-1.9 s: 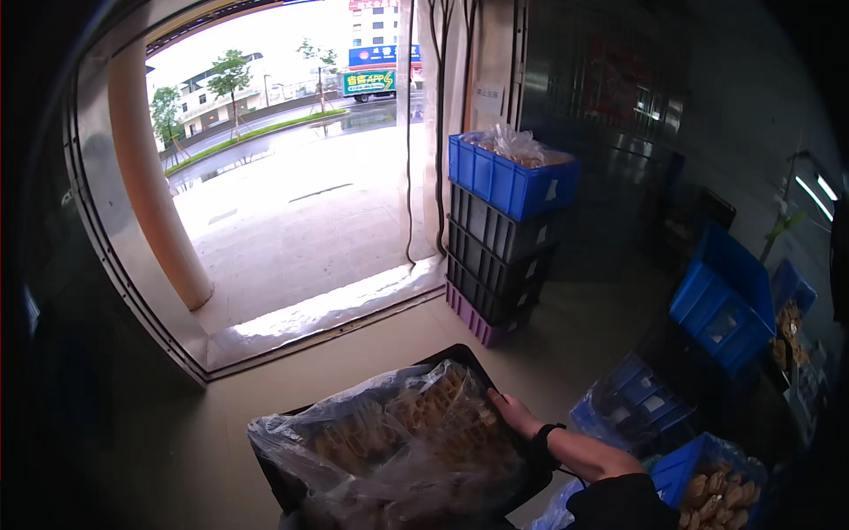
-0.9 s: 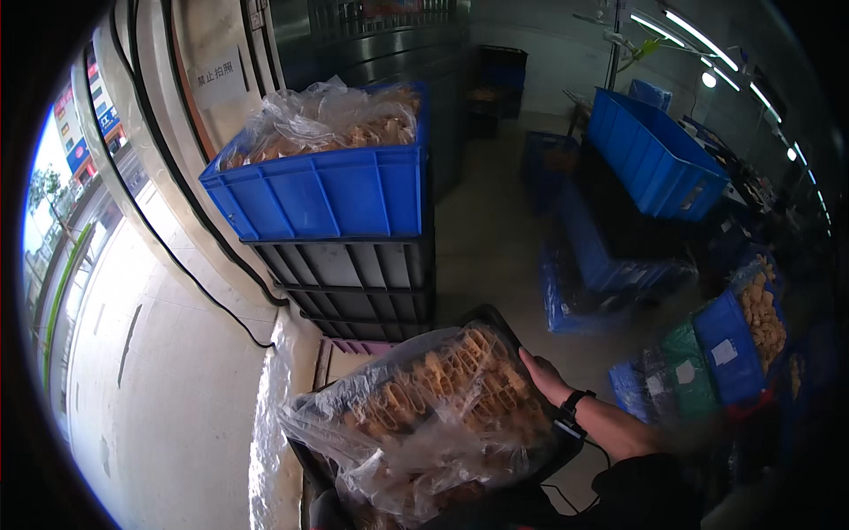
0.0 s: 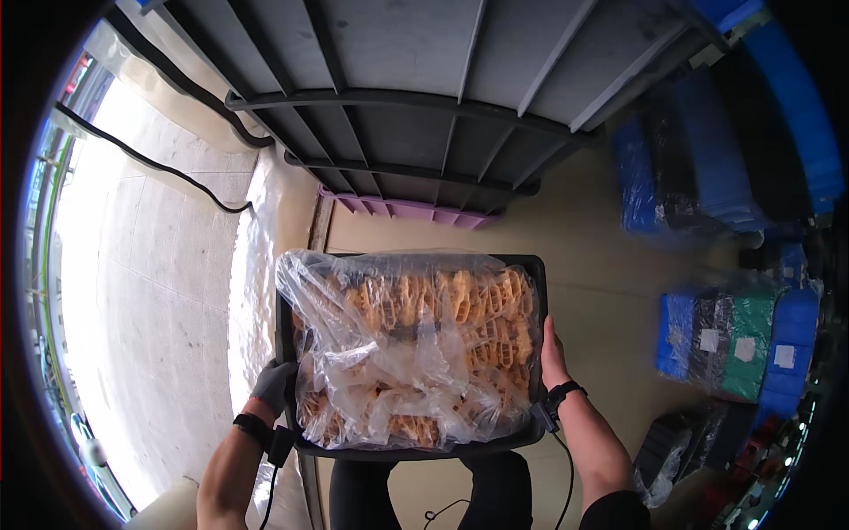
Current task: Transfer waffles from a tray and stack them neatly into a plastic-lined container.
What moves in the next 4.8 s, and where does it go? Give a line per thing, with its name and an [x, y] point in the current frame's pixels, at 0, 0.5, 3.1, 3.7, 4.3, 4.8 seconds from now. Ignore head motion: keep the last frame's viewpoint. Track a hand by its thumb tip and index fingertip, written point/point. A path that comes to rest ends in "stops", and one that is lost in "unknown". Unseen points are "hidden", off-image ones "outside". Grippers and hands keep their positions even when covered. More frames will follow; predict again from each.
black crate of plastic-covered waffle pieces: [411, 354] [412, 283] [423, 292] hidden hidden hidden
left hand: [292, 362]/[296, 357] [310, 303]/[310, 303] [468, 367]/[463, 371] [523, 160]/[519, 161] outside outside
right hand: [549, 316]/[540, 320] [522, 296]/[523, 305] [708, 302]/[701, 308] [663, 146]/[663, 159] [639, 66]/[639, 74] [645, 79]/[645, 84]

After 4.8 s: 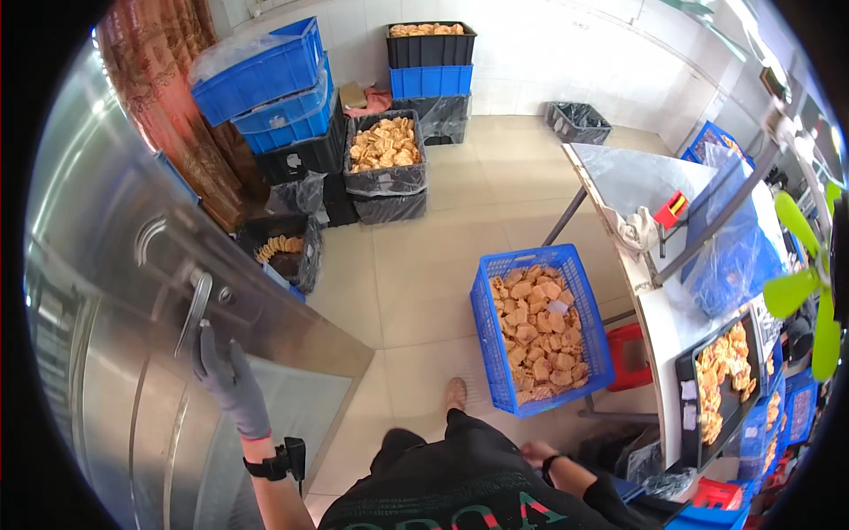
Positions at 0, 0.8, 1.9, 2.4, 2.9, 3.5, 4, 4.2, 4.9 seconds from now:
stainless steel door: [172, 358] [212, 456] outside [200, 520] [146, 358] hidden hidden hidden hidden
left hand: [233, 346]/[208, 326] [307, 341]/[293, 336] [456, 384]/[465, 389] [485, 371]/[491, 375] [503, 409]/[507, 408] [543, 396]/[546, 388] [501, 467]/[499, 463] [491, 488]/[492, 477] outside
right hand: [516, 451]/[518, 454] [471, 300]/[476, 305] [351, 271]/[341, 278] [322, 325]/[285, 325] [307, 303]/[296, 307] [322, 311]/[342, 304] outside/[302, 524] outside outside

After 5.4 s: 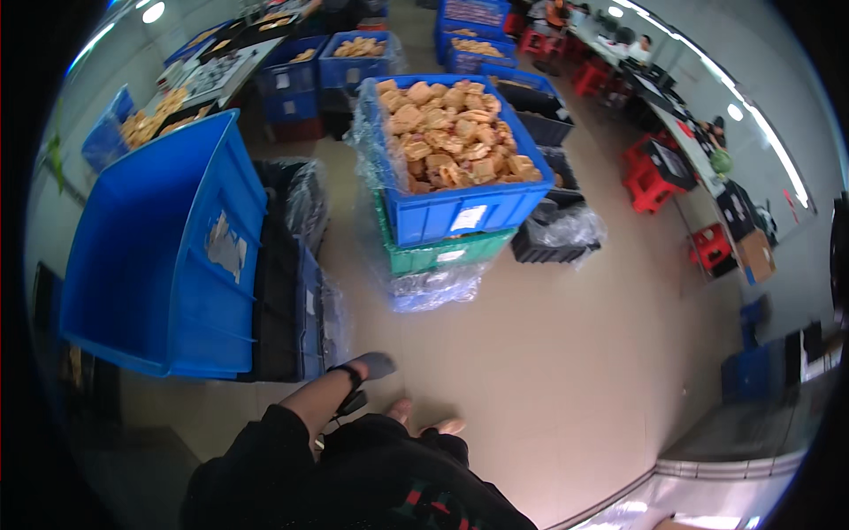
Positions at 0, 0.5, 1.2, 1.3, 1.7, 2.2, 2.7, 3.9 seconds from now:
left hand: [394, 369]/[390, 369] [509, 236]/[513, 210] [423, 202]/[405, 191] [423, 202]/[404, 190] [428, 226]/[402, 218] [456, 279]/[434, 297] [577, 258]/[584, 260] [489, 140]/[491, 143]
right hand: [502, 504]/[501, 504] [570, 431]/[564, 438] [601, 314]/[602, 318] [601, 299]/[602, 303] [526, 151]/[523, 153] [515, 150]/[515, 154] [489, 106]/[490, 109] [368, 89]/[368, 94]

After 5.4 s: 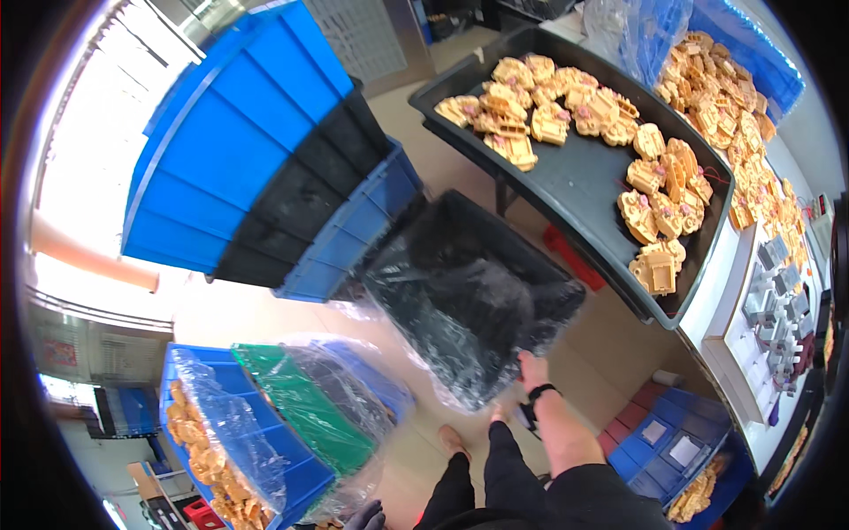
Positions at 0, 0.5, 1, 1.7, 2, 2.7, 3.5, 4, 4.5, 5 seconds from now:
empty bright blue crate: [232, 139] [232, 139] [244, 129] [247, 181] [279, 288] [455, 383] [483, 285] [493, 299] [490, 301] [427, 275]
empty black crate with plastic liner: [471, 298] [545, 375] [576, 411] [592, 439] [594, 456] [578, 465] [568, 453] [569, 455] [577, 452] [535, 370]
left hand: [383, 519]/[382, 504] [226, 288]/[194, 246] [218, 101]/[213, 106] [80, 204]/[92, 191] [49, 313]/[45, 296] [411, 379]/[393, 361] [505, 316]/[497, 311] [502, 361]/[501, 334] [450, 375]/[449, 381] [390, 337]/[409, 332]
right hand: [526, 354]/[524, 360] [614, 414]/[610, 421] [605, 489]/[603, 491] [596, 498]/[593, 498] [596, 505]/[592, 504] [587, 508]/[591, 500] [578, 525]/[583, 516] outside/[588, 529] outside [606, 463]/[605, 459]

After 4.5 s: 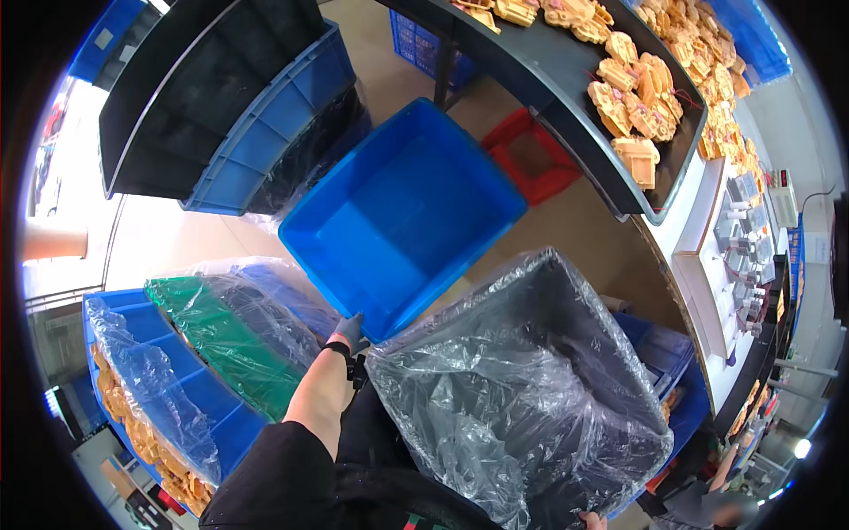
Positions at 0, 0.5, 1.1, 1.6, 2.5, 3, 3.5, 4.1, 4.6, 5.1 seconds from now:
empty bright blue crate: [402, 219] [324, 178] [324, 178] hidden hidden hidden hidden hidden hidden hidden
empty black crate with plastic liner: [520, 397] [461, 296] [396, 210] [372, 198] stops
tan waffle-like piece: [639, 115] [639, 115] [639, 115] [639, 115] [639, 115] [639, 115] [639, 115] [639, 115] [622, 116] [650, 108]
left hand: [358, 308]/[358, 317] [280, 259]/[303, 253] [288, 231]/[293, 228] [272, 249]/[241, 221] [398, 264]/[361, 239] [373, 235]/[351, 217] [347, 281]/[334, 268] [399, 309]/[387, 287] [517, 216]/[492, 177] [618, 115]/[595, 125]
right hand: [586, 512]/[582, 507] [561, 411]/[559, 406] [479, 315]/[479, 323] [456, 194]/[462, 172] [397, 143]/[397, 124] [389, 172]/[386, 155] [360, 283]/[358, 269] [475, 190]/[465, 200] [619, 137]/[623, 107] [658, 121]/[652, 104]

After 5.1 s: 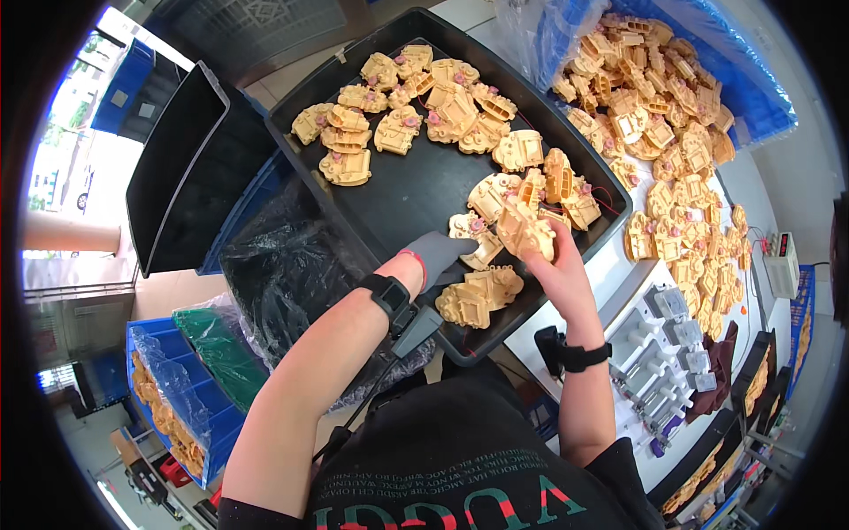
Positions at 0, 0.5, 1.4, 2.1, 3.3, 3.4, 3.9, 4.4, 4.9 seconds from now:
tan waffle-like piece: [525, 233] [534, 241] [309, 393] [333, 369] [322, 377] [325, 379] [318, 369] [292, 368] [276, 375]
tan waffle-like piece: [475, 240] [458, 232] [287, 377] [307, 376] [308, 389] [310, 390] [305, 382] [290, 383] [278, 388]
tan waffle-like piece: [472, 301] [472, 301] [472, 301] [472, 301] [472, 301] [477, 297] [426, 302] [288, 355] [269, 375]
left hand: [480, 247]/[475, 246] [460, 234]/[457, 230] [271, 379]/[287, 354] [283, 353]/[309, 345] [285, 354]/[316, 337] [288, 356]/[320, 341] [280, 348]/[311, 329] [261, 355]/[280, 332] [241, 371]/[266, 333]
right hand: [524, 253]/[540, 221] [536, 272]/[550, 228] [294, 379]/[321, 366] [332, 348]/[338, 337] [473, 283]/[481, 247] [492, 305]/[488, 267] [448, 313]/[459, 283] [319, 358]/[306, 341] [298, 390]/[280, 362]

